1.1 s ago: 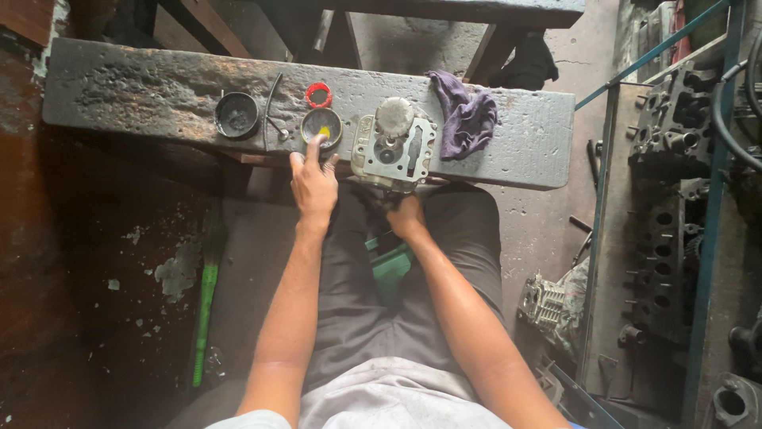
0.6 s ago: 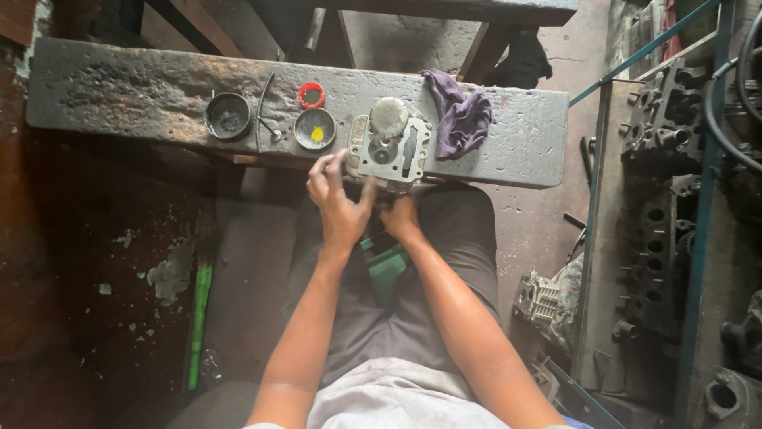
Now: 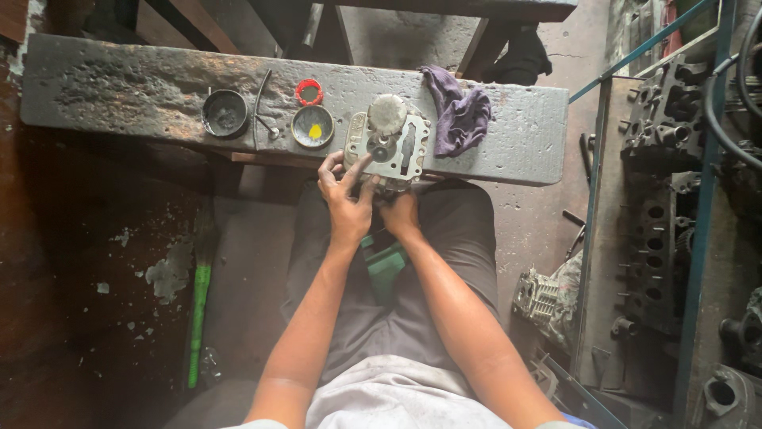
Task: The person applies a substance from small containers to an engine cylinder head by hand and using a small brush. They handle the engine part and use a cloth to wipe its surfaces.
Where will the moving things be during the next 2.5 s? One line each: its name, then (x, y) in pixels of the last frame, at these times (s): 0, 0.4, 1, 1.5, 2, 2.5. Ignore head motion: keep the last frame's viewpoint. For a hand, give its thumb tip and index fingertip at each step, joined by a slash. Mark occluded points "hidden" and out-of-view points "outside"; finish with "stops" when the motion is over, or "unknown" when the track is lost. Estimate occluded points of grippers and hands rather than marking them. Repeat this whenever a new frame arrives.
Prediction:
left hand: (380, 179)/(370, 157) (378, 182)/(374, 159) (380, 181)/(370, 157) (377, 181)/(376, 155) (490, 191)/(466, 142) (499, 194)/(463, 151)

